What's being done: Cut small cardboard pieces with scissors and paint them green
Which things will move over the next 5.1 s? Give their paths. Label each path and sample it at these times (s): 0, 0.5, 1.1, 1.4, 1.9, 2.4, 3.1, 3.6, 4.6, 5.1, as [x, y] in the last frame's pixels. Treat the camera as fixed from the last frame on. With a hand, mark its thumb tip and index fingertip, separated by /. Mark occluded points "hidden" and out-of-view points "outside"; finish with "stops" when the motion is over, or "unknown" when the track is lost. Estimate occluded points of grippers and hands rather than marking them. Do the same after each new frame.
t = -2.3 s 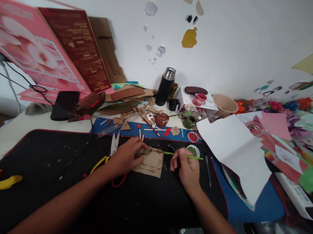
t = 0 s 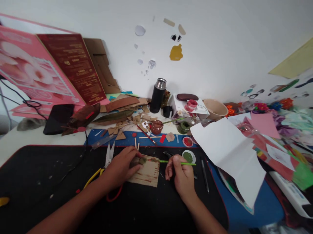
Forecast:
right hand: [174, 155]/[168, 166] [178, 156]/[171, 167] [179, 156]/[171, 168] [181, 157]/[172, 168] [177, 157]/[171, 168] [179, 157]/[172, 168] [168, 156]/[163, 168] [166, 159]/[161, 170] [169, 159]/[163, 170] [176, 157]/[169, 169]

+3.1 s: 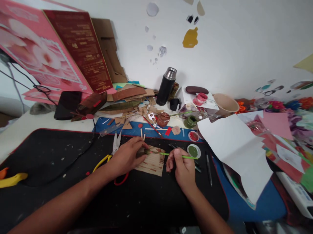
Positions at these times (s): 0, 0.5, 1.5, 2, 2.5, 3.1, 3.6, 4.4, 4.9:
green paintbrush: [173, 155] [172, 157] [174, 157] [179, 156] [179, 157] [175, 157] [176, 158] stops
right hand: [176, 148]/[169, 159] [173, 151]/[167, 161] [176, 151]/[169, 161] [184, 149]/[175, 160] [183, 150]/[175, 161] stops

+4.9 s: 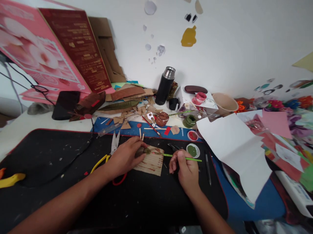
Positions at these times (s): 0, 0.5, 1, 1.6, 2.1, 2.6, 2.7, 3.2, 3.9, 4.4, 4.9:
right hand: [179, 150]/[172, 161] [177, 149]/[170, 159] [176, 149]/[170, 159] [174, 149]/[168, 160] [176, 149]/[171, 160] [174, 154]/[168, 165] [174, 154]/[167, 165] [174, 156]/[167, 169] [176, 154]/[170, 167] [176, 155]/[167, 163] [175, 154]/[167, 165]

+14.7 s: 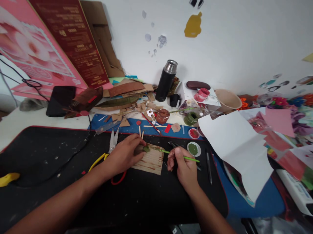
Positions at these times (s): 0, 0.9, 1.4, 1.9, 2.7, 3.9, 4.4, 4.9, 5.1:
green paintbrush: [175, 154] [176, 157] [176, 156] [176, 156] [173, 156] [230, 126] [218, 117] [211, 115] [211, 115]
right hand: [177, 147]/[170, 157] [179, 149]/[172, 161] [179, 148]/[171, 159] [178, 149]/[170, 160] [175, 148]/[168, 159] [237, 115]/[220, 125] [222, 105]/[213, 117] [216, 104]/[207, 115] [214, 106]/[208, 114]

